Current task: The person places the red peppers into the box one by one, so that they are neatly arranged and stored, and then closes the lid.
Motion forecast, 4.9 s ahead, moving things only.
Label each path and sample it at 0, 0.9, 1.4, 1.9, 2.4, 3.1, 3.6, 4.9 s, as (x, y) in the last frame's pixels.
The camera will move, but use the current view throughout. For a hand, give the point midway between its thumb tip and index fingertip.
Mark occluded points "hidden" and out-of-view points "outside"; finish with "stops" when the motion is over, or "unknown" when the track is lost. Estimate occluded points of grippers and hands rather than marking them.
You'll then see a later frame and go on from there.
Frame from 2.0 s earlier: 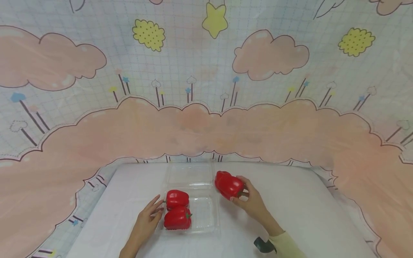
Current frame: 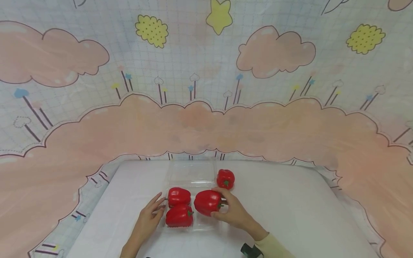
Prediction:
red bell pepper: (208, 203) (205, 203) (207, 206) (204, 209) (203, 211) (203, 212) stops
right hand: (206, 201) (204, 202) (206, 205) (203, 207) (203, 209) stops

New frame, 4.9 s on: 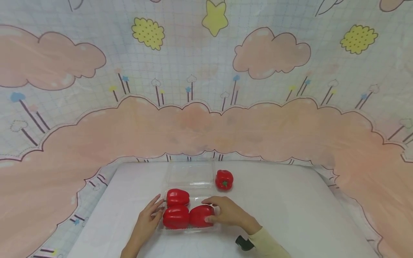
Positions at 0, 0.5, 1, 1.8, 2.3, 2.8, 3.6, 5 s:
right hand: (199, 212) (204, 207) (211, 197) (223, 184) (227, 178) (226, 175) (219, 177) (223, 179)

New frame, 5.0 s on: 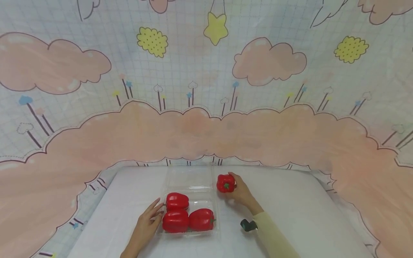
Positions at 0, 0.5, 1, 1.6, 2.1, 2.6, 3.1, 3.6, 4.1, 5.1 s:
red bell pepper: (226, 184) (225, 185) (227, 184) (232, 186) (232, 185) (225, 187) (220, 187) (214, 188) (210, 188) (202, 192)
right hand: (222, 183) (223, 184) (226, 185) (229, 186) (228, 183) (221, 184) (216, 184) (209, 185) (204, 186) (195, 190)

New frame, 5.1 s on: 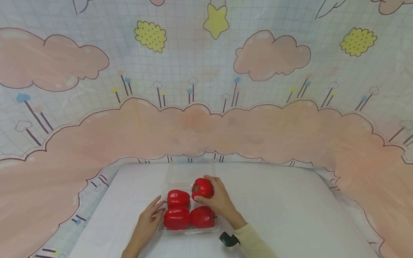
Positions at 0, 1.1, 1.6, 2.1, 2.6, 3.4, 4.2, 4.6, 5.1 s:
red bell pepper: (203, 190) (200, 194) (201, 197) stops
right hand: (196, 187) (192, 194) (193, 195) (198, 186) (206, 178) (212, 172) (211, 176) (211, 174) (210, 172)

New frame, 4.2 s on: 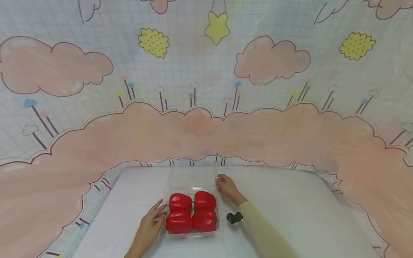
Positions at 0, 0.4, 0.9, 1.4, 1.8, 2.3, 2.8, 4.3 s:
left hand: (162, 208) (162, 209) (162, 209) (162, 209) (162, 209) (160, 207) (155, 188) (154, 170)

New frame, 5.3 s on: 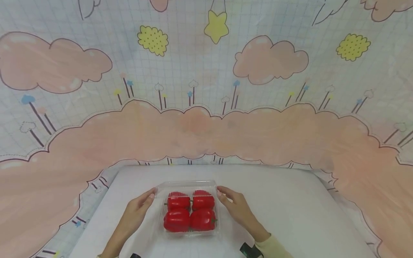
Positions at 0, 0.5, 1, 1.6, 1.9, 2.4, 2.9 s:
red bell pepper: (203, 219) (203, 211) (203, 206) stops
red bell pepper: (203, 200) (204, 193) (204, 190) stops
clear plastic clamshell box: (190, 206) (190, 201) (191, 198) stops
left hand: (151, 191) (155, 196) (158, 200) (159, 204) (158, 206) stops
right hand: (213, 190) (214, 193) (214, 197) (213, 203) stops

